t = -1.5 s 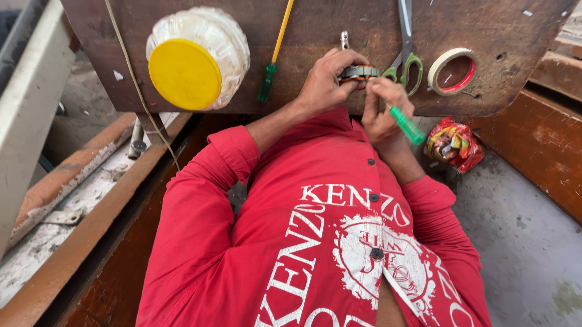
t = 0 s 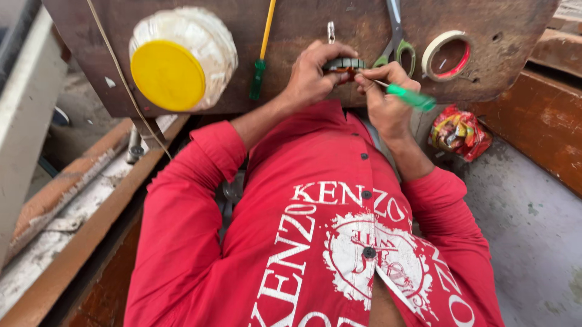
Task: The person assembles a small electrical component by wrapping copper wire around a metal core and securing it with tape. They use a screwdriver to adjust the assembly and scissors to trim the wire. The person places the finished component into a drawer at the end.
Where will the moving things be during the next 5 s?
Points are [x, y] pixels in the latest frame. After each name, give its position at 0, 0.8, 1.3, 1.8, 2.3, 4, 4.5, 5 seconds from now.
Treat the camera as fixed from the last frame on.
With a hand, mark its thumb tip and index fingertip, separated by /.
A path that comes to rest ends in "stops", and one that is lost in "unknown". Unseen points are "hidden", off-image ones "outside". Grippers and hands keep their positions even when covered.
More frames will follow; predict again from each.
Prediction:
copper-wound motor stator with shaft: [343, 65] [336, 62] [331, 68] [331, 68] [331, 68] hidden hidden hidden
small green-handled screwdriver: [400, 93] [358, 24] [358, 24] [358, 24] hidden hidden hidden hidden
wooden drawer: hidden hidden hidden [443, 126] [422, 133] [449, 155] stops
left hand: [346, 77]/[351, 54] [341, 73]/[337, 34] [335, 87]/[317, 43] [330, 161]/[317, 147] [313, 200]/[299, 195] [317, 221]/[310, 216] [310, 219]/[303, 216] [315, 215]/[309, 210]
right hand: [359, 75]/[366, 74] [426, 64]/[441, 55] [448, 84]/[454, 73] [415, 115]/[419, 108] [406, 158]/[407, 160] [400, 118]/[402, 103] [425, 106]/[439, 97] [395, 127]/[402, 124]

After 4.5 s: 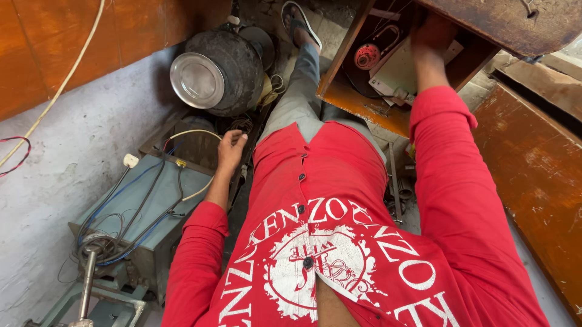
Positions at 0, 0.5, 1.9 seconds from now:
wooden drawer: [400, 65] [400, 65] [384, 35]
left hand: [246, 137]/[242, 132] [250, 132]/[246, 126] [290, 117]/[284, 114]
right hand: [405, 5]/outside [359, 31]/[372, 32] [365, 95]/[363, 84]

